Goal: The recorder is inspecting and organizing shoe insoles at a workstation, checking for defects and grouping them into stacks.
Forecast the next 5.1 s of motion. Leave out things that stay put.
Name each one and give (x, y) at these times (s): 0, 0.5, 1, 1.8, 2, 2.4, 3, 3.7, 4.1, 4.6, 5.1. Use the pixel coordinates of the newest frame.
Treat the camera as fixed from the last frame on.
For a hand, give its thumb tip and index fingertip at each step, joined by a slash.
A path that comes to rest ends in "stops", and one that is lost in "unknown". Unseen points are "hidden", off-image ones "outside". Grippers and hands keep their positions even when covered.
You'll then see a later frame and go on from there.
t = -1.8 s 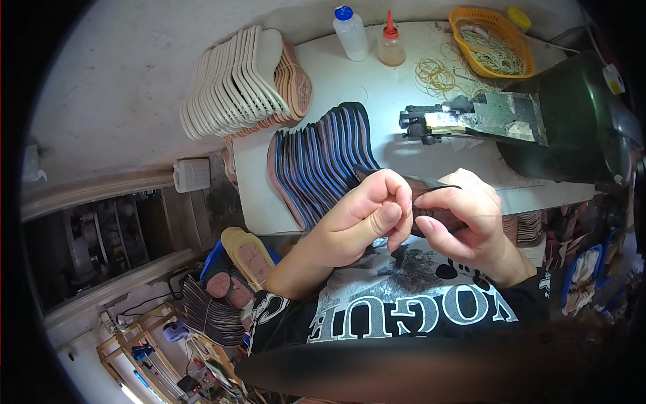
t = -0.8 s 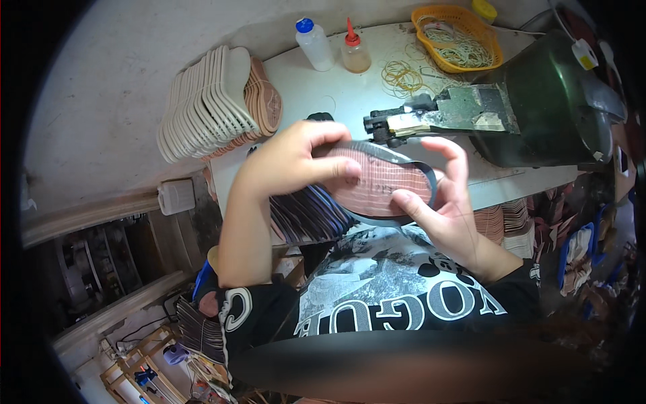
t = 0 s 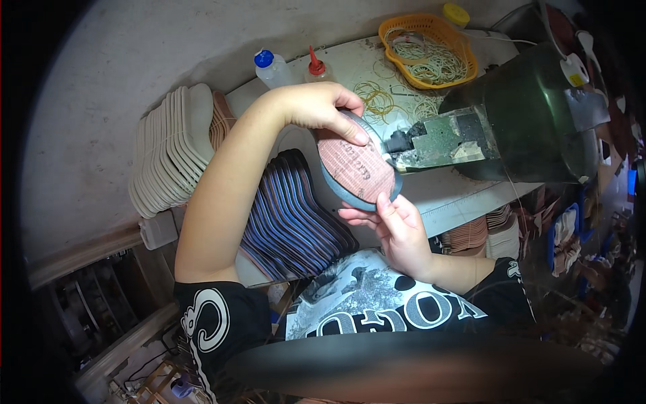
pink insole with dark edging: (348, 162) (338, 162) (325, 244) (338, 267) (336, 267) (336, 276) (332, 274) (335, 271) (337, 262) (339, 212) (350, 161)
left hand: (363, 144)/(351, 132) (352, 144)/(333, 136) (341, 233)/(325, 215) (345, 254)/(335, 241) (342, 253)/(332, 242) (344, 260)/(336, 252) (340, 257)/(334, 249) (348, 254)/(341, 240) (350, 248)/(342, 234) (336, 212)/(325, 175) (351, 145)/(347, 126)
right hand: (382, 195)/(356, 193) (386, 179)/(359, 180) (383, 227)/(388, 218) (388, 248)/(390, 241) (373, 242)/(378, 234) (382, 263)/(373, 254) (370, 252)/(375, 247) (373, 253)/(370, 240) (371, 232)/(373, 224) (366, 253)/(352, 251) (364, 201)/(345, 200)

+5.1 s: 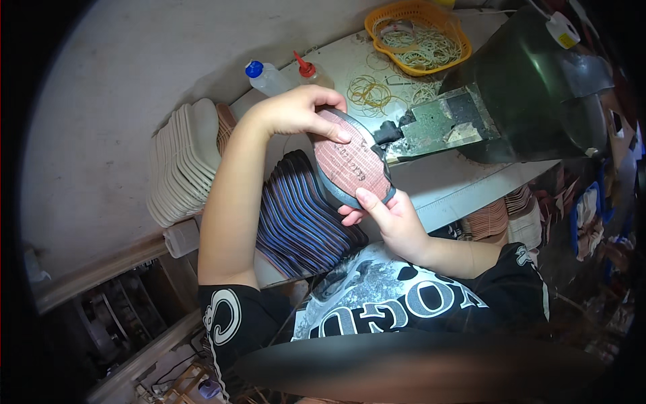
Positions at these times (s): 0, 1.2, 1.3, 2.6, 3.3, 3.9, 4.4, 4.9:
pink insole with dark edging: (345, 157) (324, 168) (324, 170) (352, 273) (353, 281) (352, 284) (349, 255) (319, 262)
left hand: (344, 140)/(340, 123) (319, 158)/(313, 155) (320, 160)/(314, 158) (355, 261)/(352, 230) (360, 273)/(358, 238) (360, 271)/(362, 238) (345, 246)/(344, 235) (302, 250)/(305, 242)
right hand: (361, 194)/(344, 194) (369, 160)/(349, 174) (369, 161)/(350, 174) (365, 222)/(370, 226) (378, 238)/(380, 228) (381, 241)/(383, 233) (390, 226)/(379, 237) (461, 158)/(453, 174)

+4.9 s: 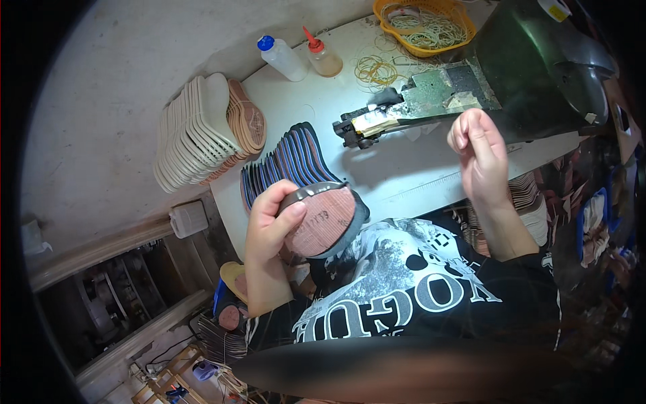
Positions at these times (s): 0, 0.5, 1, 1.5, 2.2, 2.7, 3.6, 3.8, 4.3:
pink insole with dark edging: (318, 222) (339, 234) (337, 229) (334, 135) (335, 127) (333, 153) (380, 145) (376, 138) (337, 143)
left hand: (302, 207)/(306, 202) (333, 221)/(332, 213) (330, 212)/(331, 205) (336, 121)/(330, 111) (340, 113)/(333, 110) (345, 131)/(331, 135) (367, 134)/(350, 154) (361, 119)/(343, 141) (324, 140)/(306, 118)
right hand: (465, 125)/(457, 140) (388, 209)/(387, 205) (386, 202)/(379, 204) (359, 144)/(336, 147) (366, 127)/(342, 134) (374, 124)/(354, 141) (389, 163)/(383, 164) (414, 177)/(409, 184) (373, 189)/(372, 198)

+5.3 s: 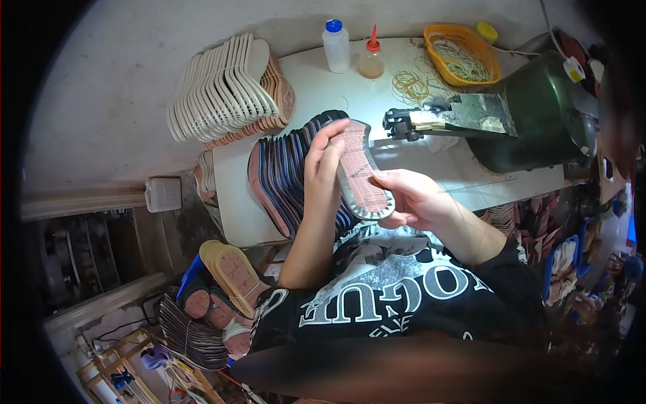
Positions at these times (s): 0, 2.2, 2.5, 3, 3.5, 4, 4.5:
pink insole with dark edging: (357, 170) (401, 158) stops
pink insole with dark edging: hidden (362, 177) (367, 173) (377, 142) (402, 145) (408, 123) (401, 111)
left hand: (339, 143)/(346, 122) (340, 182)/(329, 166) (340, 146)/(344, 134) (370, 125)/(357, 108) (382, 101)/(373, 96) (391, 78)/(388, 75) (399, 110)/(409, 84)
right hand: (382, 166)/(377, 198) (394, 215)/(399, 206) (392, 183)/(389, 200) (396, 154)/(394, 162) (431, 123)/(415, 138) (429, 165)/(414, 174) (419, 126)/(399, 136)

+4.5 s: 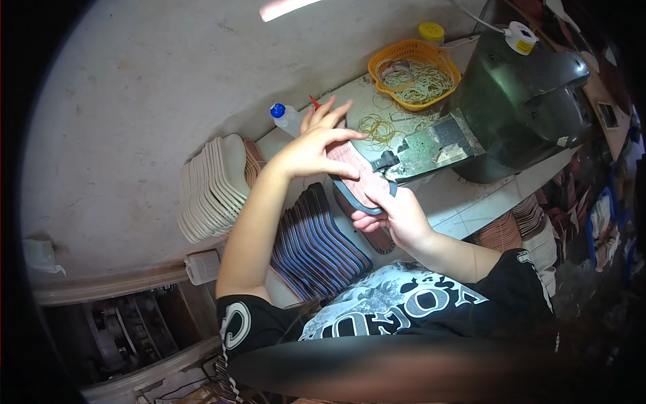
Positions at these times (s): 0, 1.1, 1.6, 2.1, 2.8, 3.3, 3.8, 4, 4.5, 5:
pink insole with dark edging: (355, 174) (339, 190) (331, 209) (332, 238) (383, 215) (361, 191) (356, 184) (351, 182) (342, 183) (343, 220)
left hand: (354, 173)/(358, 140) (353, 186)/(341, 181) (348, 184)/(333, 190) (353, 187)/(347, 197) (359, 160)/(347, 193) (359, 171)/(355, 161) (356, 164)/(337, 147) (349, 166)/(334, 128) (345, 181)/(341, 169) (355, 197)/(340, 201)
right hand: (373, 186)/(361, 198) (374, 184)/(359, 191) (372, 177)/(358, 189) (368, 178)/(360, 187) (400, 232)/(393, 233) (378, 187)/(368, 193) (367, 220)/(364, 225) (367, 203)/(360, 209) (371, 185)/(360, 199) (370, 186)/(363, 203)

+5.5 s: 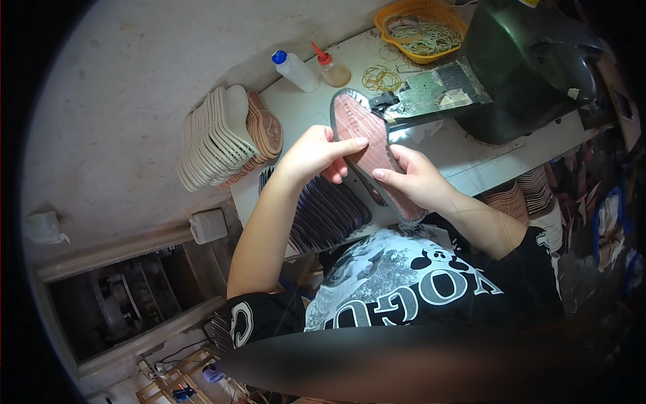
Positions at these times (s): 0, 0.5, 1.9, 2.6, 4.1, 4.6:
pink insole with dark edging: (371, 151) (367, 131) (342, 152) stops
pink insole with dark blue edging: hidden hidden hidden (327, 185) (382, 204) (401, 188)
left hand: (364, 132)/(351, 156) (354, 107)/(334, 125) (339, 181)/(322, 163) (331, 184)/(316, 170) (329, 226)/(310, 223) (365, 253)/(348, 249)
right hand: (378, 172)/(376, 163) (388, 156)/(387, 166) (355, 196)/(362, 186) (362, 219)/(374, 214) (418, 240)/(411, 236) (417, 244)/(413, 241)

